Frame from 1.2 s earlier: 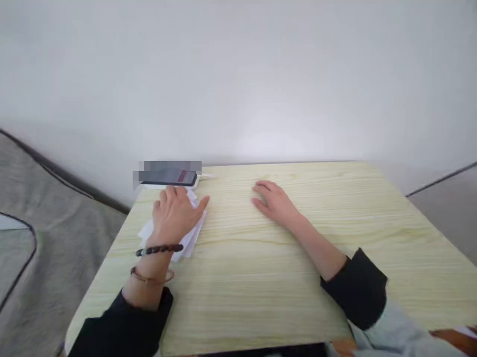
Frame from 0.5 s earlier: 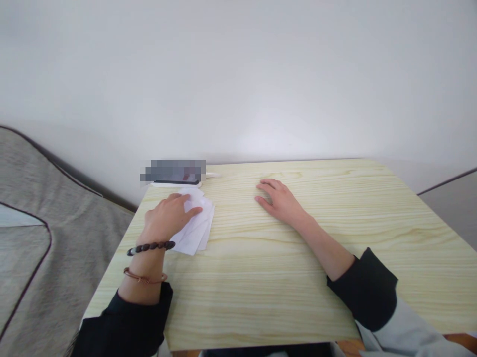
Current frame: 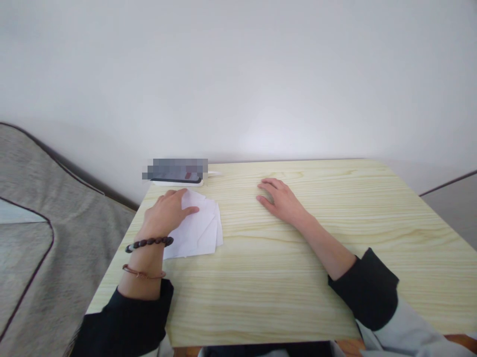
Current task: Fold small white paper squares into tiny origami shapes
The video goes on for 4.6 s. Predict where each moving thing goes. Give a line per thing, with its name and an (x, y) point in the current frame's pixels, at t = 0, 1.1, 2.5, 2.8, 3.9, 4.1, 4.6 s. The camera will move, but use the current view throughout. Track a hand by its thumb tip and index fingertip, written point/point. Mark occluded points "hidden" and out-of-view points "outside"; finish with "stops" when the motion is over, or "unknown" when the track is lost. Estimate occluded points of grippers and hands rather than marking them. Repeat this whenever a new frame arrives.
small white paper square: hidden (181, 187) (249, 204) (255, 201) (259, 194) (261, 200) (259, 199)
left hand: (196, 205)/(189, 191) (172, 177)/(173, 174) (249, 190)/(247, 186) (253, 193)/(247, 187) (256, 194)/(255, 192) (252, 193)/(253, 190) (256, 194)/(253, 190)
right hand: (259, 197)/(258, 187) (260, 198)/(258, 188) (267, 200)/(265, 183) (269, 191)/(268, 191) (269, 192)/(262, 189) (272, 193)/(262, 191) (274, 194)/(261, 192)

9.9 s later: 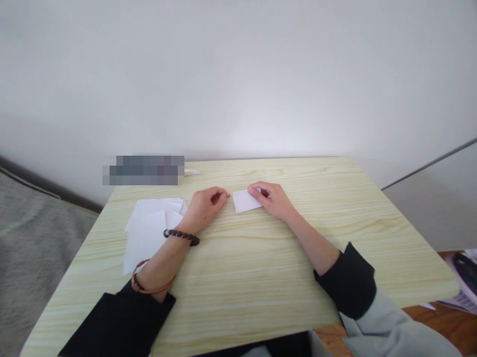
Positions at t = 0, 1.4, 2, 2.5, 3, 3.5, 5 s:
small white paper square: (247, 199) (236, 204) (231, 208) (215, 237) (215, 237) (215, 237) (237, 203)
left hand: (228, 196)/(230, 199) (234, 193)/(234, 202) (234, 193)/(234, 199) (236, 194)/(236, 200) (236, 195)/(237, 201) (235, 207)/(239, 204) (236, 195)/(234, 199)
right hand: (248, 192)/(246, 196) (247, 196)/(239, 194) (245, 201)/(236, 200) (241, 204)/(239, 203) (242, 203)/(239, 203) (243, 202)/(240, 202) (245, 196)/(245, 196)

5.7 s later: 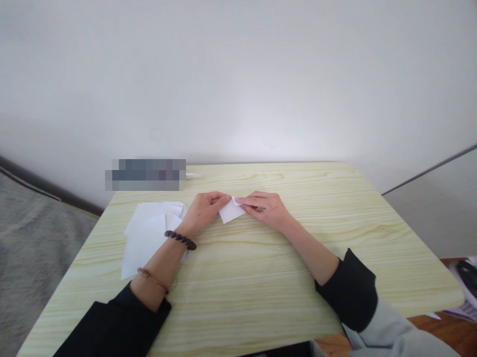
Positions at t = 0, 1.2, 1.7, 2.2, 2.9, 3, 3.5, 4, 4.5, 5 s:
right hand: (243, 206)/(233, 203) (240, 205)/(239, 206) (240, 207)/(240, 206) (241, 204)/(242, 208) stops

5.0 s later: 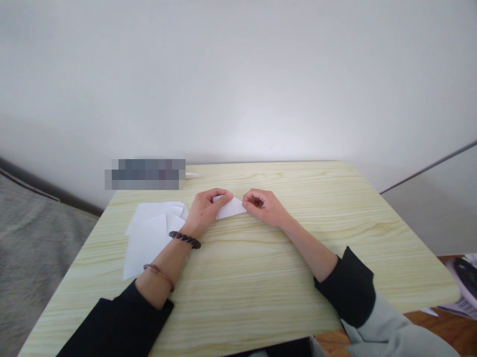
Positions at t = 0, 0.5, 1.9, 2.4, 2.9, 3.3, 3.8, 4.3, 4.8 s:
small white paper square: (230, 206) (234, 209) (236, 211) (238, 214) (244, 205) (241, 197) (237, 190) (239, 192) (238, 196)
left hand: (234, 195)/(233, 199) (236, 198)/(235, 202) (234, 201)/(235, 207) (237, 202)/(237, 208) (237, 202)/(238, 208) (235, 198)/(235, 201) (235, 196)/(230, 197) (239, 203)/(235, 207) (242, 206)/(237, 209)
right hand: (244, 205)/(245, 208) (244, 204)/(243, 207) (246, 203)/(243, 205) (243, 203)/(244, 205) (245, 198)/(246, 192) (246, 198)/(248, 184) (246, 203)/(241, 201) (243, 202)/(243, 203) (244, 200)/(245, 201)

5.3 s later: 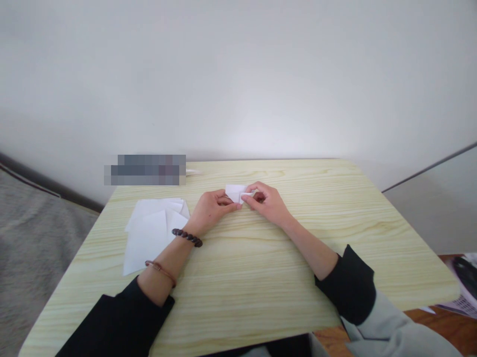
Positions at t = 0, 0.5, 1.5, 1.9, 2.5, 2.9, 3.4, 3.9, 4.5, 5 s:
small white paper square: (238, 193) (238, 194) (240, 193) (240, 193) (237, 193) (237, 194) (236, 194) (242, 189) (242, 196) (238, 205)
left hand: (245, 206)/(238, 203) (243, 204)/(239, 202) (244, 206)/(242, 202) (243, 204)/(241, 201) (244, 207)/(241, 211) (243, 207)/(243, 207) (243, 208)/(240, 211) (238, 196)/(236, 198) stops
right hand: (243, 198)/(246, 197) (242, 198)/(245, 197) (243, 199)/(252, 186) (242, 200)/(249, 189) (243, 202)/(251, 205) (243, 201)/(253, 206) (250, 192)/(250, 203) (246, 201)/(253, 209) (247, 197)/(244, 183) (246, 197)/(243, 196)

